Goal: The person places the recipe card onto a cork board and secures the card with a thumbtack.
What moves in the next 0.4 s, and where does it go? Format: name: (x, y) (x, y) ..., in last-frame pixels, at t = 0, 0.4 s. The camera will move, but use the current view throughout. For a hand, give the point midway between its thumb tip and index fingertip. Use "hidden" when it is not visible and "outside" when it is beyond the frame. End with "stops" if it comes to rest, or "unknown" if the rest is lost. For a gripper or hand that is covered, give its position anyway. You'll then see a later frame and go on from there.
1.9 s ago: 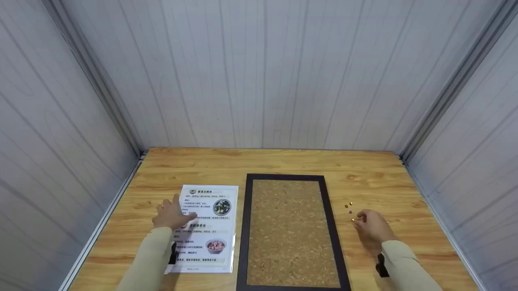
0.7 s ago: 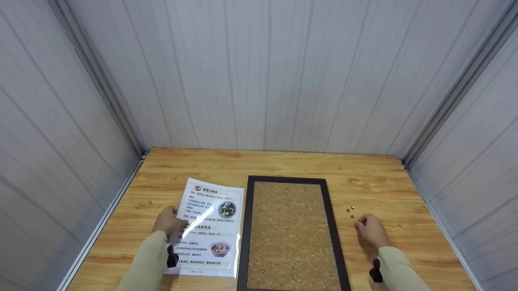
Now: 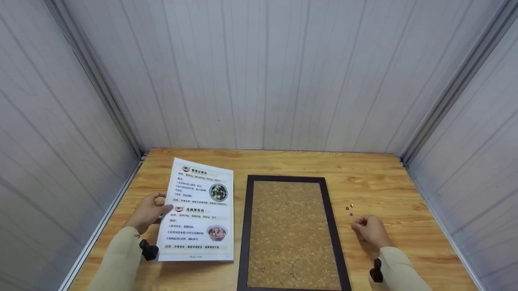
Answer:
laminated recipe card: (199, 210) (217, 207)
left hand: (170, 200) (186, 200)

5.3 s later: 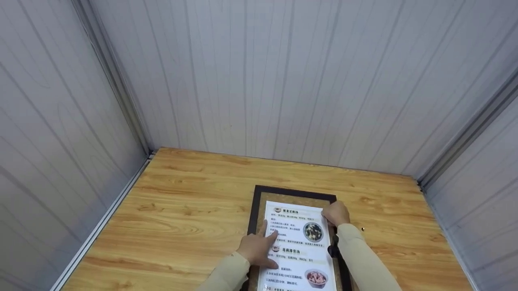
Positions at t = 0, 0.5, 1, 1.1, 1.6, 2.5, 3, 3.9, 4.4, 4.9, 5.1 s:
purple thumbtack: (362, 238) (362, 238) (362, 238) (362, 238) (362, 238) (362, 238) (362, 238) (362, 238) (361, 240) (341, 221) (333, 214)
right hand: (326, 212) (324, 213) (324, 212) (324, 213) (321, 213) (321, 213) (323, 214) (364, 225) (359, 239) unknown

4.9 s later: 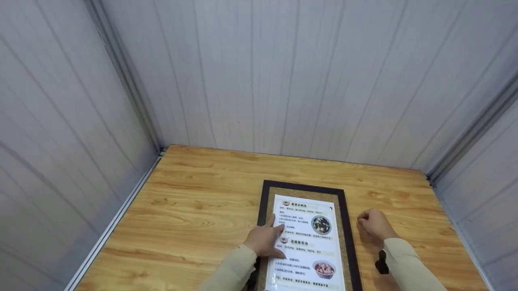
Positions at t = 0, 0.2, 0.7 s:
purple thumbtack: (349, 215) (342, 208) (303, 199)

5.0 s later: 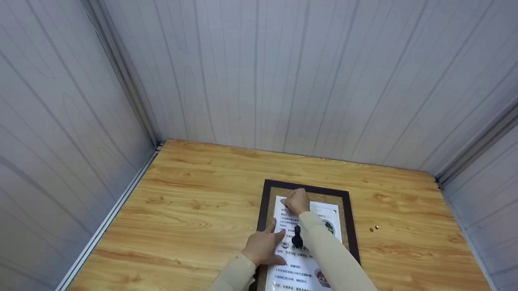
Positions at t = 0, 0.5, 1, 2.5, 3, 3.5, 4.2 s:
gold thumbtack: (377, 227) (377, 227) (377, 227) (378, 228) (375, 230) (359, 245) (335, 280)
right hand: (281, 200) (282, 199) (281, 199) (374, 226) (372, 230) (355, 242) (331, 278)

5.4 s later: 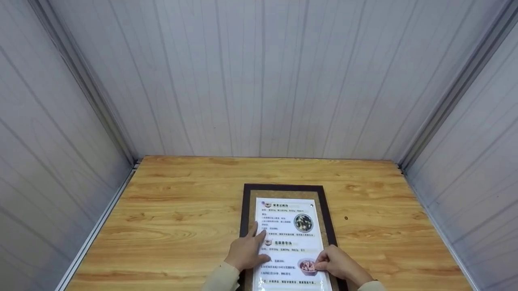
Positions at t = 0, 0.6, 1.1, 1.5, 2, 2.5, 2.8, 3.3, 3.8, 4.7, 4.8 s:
right hand: (312, 268) (312, 268) (313, 268) (313, 266) (314, 266) (315, 265) (316, 265) (316, 247) (347, 220) (339, 218) (339, 219)

